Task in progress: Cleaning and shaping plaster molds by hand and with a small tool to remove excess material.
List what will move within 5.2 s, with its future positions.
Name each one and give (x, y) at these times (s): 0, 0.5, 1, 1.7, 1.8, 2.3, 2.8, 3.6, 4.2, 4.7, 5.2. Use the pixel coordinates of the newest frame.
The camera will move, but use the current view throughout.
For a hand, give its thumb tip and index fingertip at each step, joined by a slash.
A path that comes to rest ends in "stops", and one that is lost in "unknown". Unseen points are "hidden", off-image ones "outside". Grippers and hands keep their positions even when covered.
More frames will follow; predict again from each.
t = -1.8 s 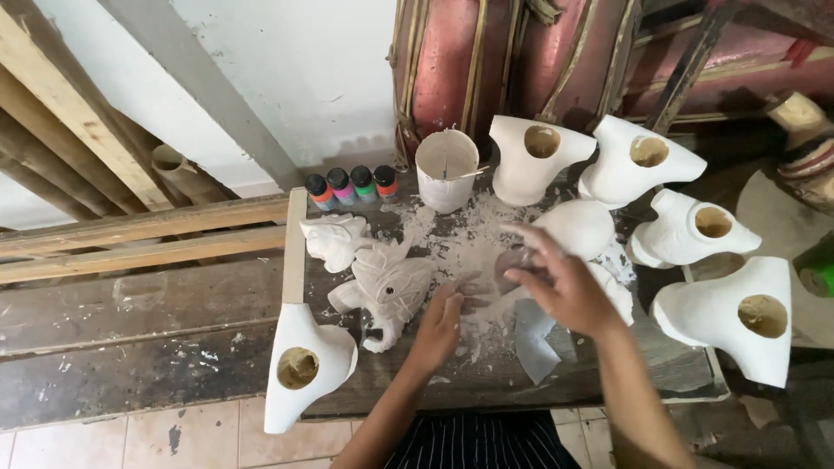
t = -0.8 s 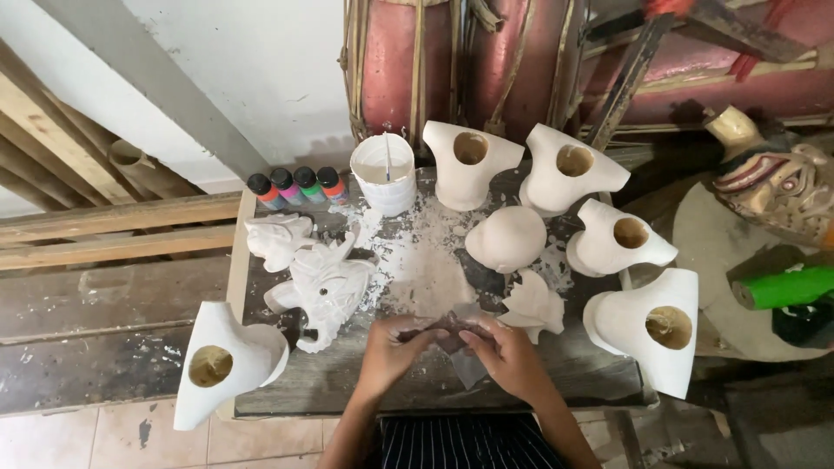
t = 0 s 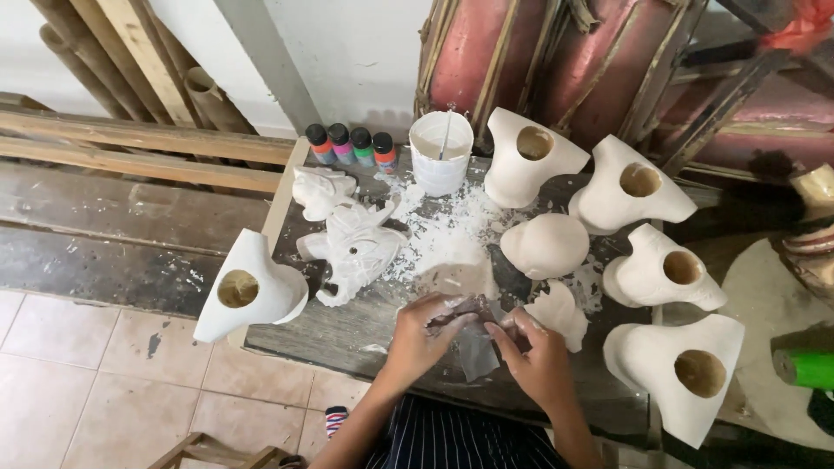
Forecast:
small worn sandpaper piece: (469, 313) (444, 225) stops
white plaster elephant head: (354, 248) (354, 248) (354, 248) (345, 240) (349, 240) (398, 261) (427, 267) (381, 249) stops
white cup of plaster: (440, 151) (440, 151) (440, 151) (440, 151) (440, 151) (440, 151) (440, 151) (440, 151) (442, 146) (419, 187) (380, 247)
thin plaster-coated brush: (446, 133) (446, 133) (446, 133) (446, 133) (446, 133) (446, 133) (446, 133) (446, 133) (446, 133) (422, 182) (398, 230)
left hand: (471, 318)/(471, 296) (381, 311)/(362, 277) (356, 288)/(300, 256) (325, 247)/(275, 233) (311, 261)/(272, 241) (335, 278)/(311, 241) (374, 311)/(357, 277) (377, 244)/(354, 197) (465, 160)/(396, 101) (436, 204)/(395, 153) (391, 270)/(349, 214)
right hand: (490, 331)/(503, 344) (485, 272)/(496, 250) (411, 231)/(401, 227) (389, 199)/(390, 202) (393, 207)/(392, 203) (484, 235)/(463, 238) (461, 203)/(483, 251) (458, 219)/(467, 221) (452, 152)/(453, 146) (431, 223)/(415, 181) (396, 230)/(399, 219)

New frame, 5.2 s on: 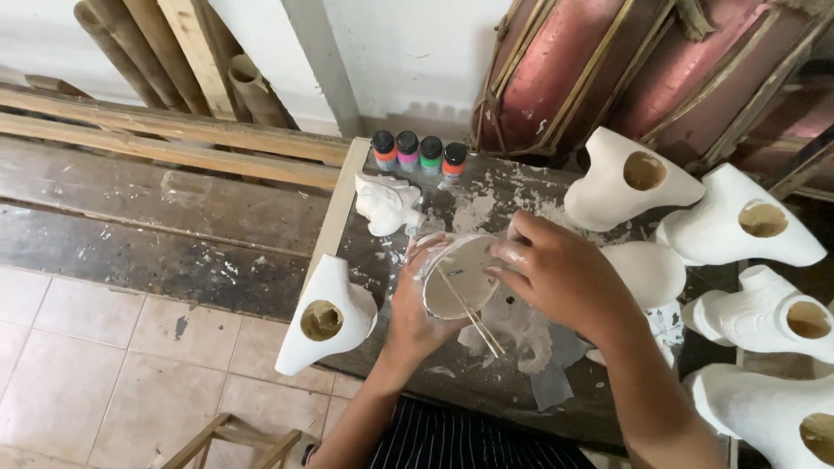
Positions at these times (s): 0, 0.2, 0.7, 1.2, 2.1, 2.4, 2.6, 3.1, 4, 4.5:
white cup of plaster: (463, 278) (455, 283) (445, 291) (440, 283) (429, 283) stops
thin plaster-coated brush: (477, 259) (466, 277) (456, 290) (495, 302) (578, 327) (581, 322) (581, 333) (587, 329) stops
left hand: (484, 310)/(442, 248) (482, 315)/(433, 254) (466, 318)/(418, 264) (464, 313)/(414, 260) (458, 338)/(382, 276) (450, 372)/(392, 325) (454, 385)/(419, 358) (509, 370)/(494, 332) (507, 355)/(493, 321) (504, 352)/(491, 321)
right hand: (498, 271)/(499, 258) (488, 273)/(495, 270) (476, 293)/(479, 276) (450, 299)/(447, 291) (643, 343)/(633, 338) (641, 332)/(630, 329) (636, 342)/(627, 334) (646, 342)/(637, 333) (644, 336)/(634, 328) (642, 338)/(632, 329)

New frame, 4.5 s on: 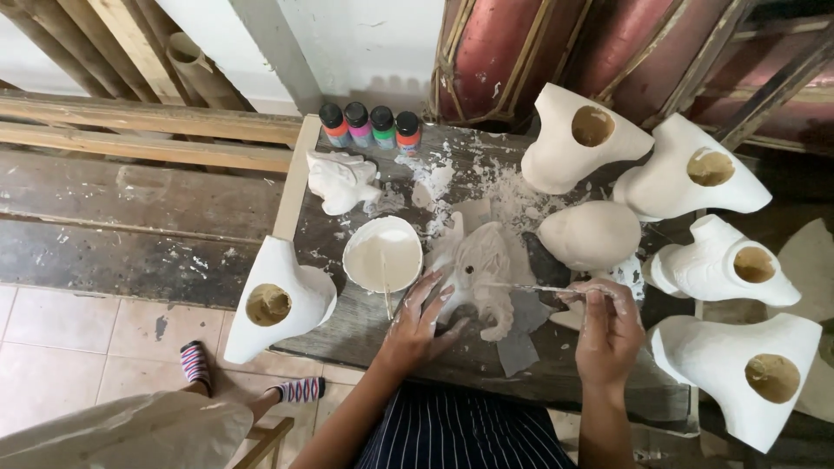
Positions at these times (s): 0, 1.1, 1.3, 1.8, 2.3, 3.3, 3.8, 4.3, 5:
thin plaster-coated brush: (541, 288) (539, 300) (535, 303) (541, 306) (546, 304) (551, 295) (547, 285) (547, 278) (558, 271)
right hand: (596, 294)/(587, 285) (596, 301)/(584, 293) (585, 301)/(573, 295) (598, 306)/(585, 300) (604, 308)/(591, 304) (606, 296)/(593, 293) (604, 284)/(588, 284) (607, 279)/(588, 281) (617, 283)/(600, 285)

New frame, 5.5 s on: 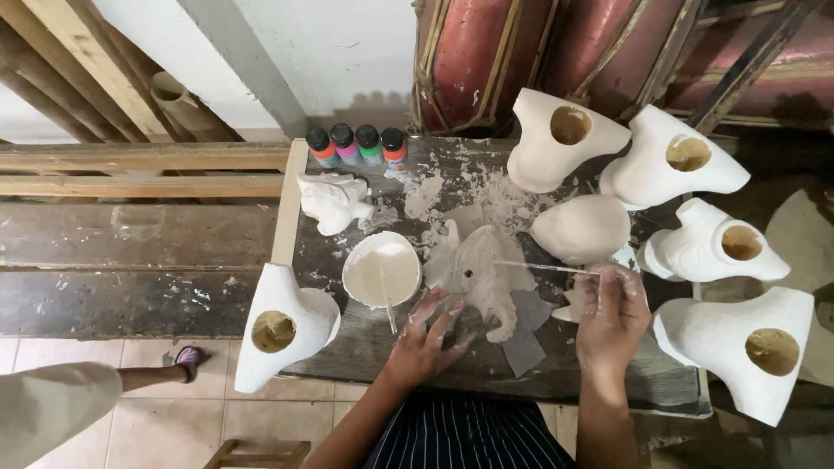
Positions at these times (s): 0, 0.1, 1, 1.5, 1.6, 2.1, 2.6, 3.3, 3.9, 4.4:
thin plaster-coated brush: (551, 268) (549, 278) (544, 268) (539, 273) (544, 274) (550, 267) (552, 281) (538, 270) (513, 266) (490, 262)
left hand: (471, 331)/(461, 307) (471, 333)/(461, 308) (472, 334)/(462, 309) (476, 344)/(459, 310) (477, 345)/(458, 313) (473, 350)/(455, 317) (473, 353)/(460, 318) (475, 347)/(459, 317) (465, 336)/(453, 314) (472, 343)/(461, 316)
right hand: (613, 271)/(601, 272) (611, 274)/(600, 277) (600, 271)/(587, 271) (593, 272)/(582, 275) (598, 275)/(589, 273) (606, 279)/(597, 278) (613, 290)/(603, 292) (605, 275)/(593, 273) (394, 262)/(385, 256) (555, 244)/(539, 247)

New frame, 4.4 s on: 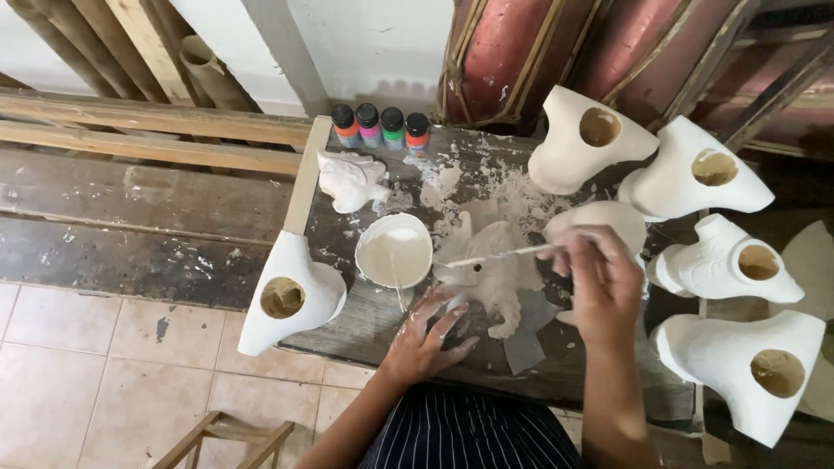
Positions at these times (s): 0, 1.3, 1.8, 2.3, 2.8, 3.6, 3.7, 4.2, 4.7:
white plaster elephant head: (489, 264) (504, 275) stops
thin plaster-coated brush: (506, 254) (570, 315) (567, 310) (571, 305) (572, 307) (570, 327) (571, 327) (563, 332) (557, 338)
left hand: (474, 335)/(468, 307) (501, 338)/(475, 305) stops
right hand: (573, 242)/(557, 244) (630, 306)/(616, 310) (630, 301)/(618, 307) (635, 301)/(622, 305) (638, 303)/(626, 304) (629, 322)/(614, 325) (633, 325)/(616, 327) (622, 334)/(609, 331) (609, 337)/(595, 334)

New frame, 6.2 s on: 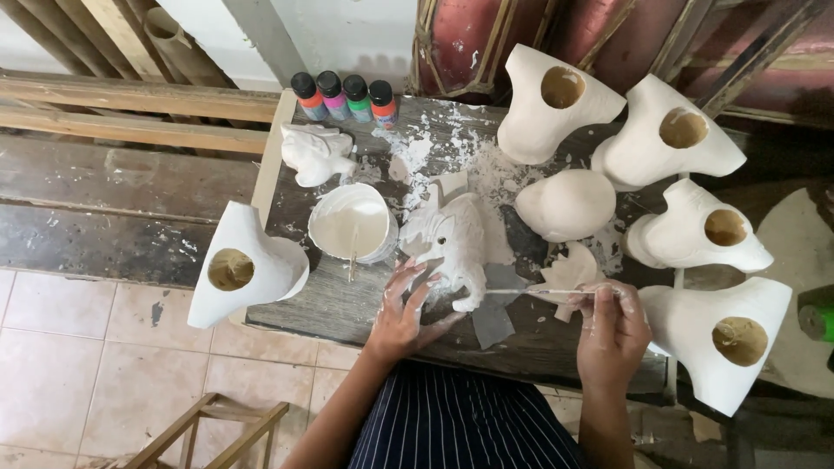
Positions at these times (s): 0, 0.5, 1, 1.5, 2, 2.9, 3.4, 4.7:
thin plaster-coated brush: (538, 292) (532, 277) (528, 265) (516, 271) (503, 273) (494, 248) (498, 243) (526, 262)
right hand: (603, 290)/(588, 291) (593, 275)/(579, 277) (590, 265)/(578, 267) (581, 265)/(565, 271) (561, 272)/(550, 269) (551, 262)/(540, 252) (556, 256)/(545, 248) (588, 265)/(577, 265)

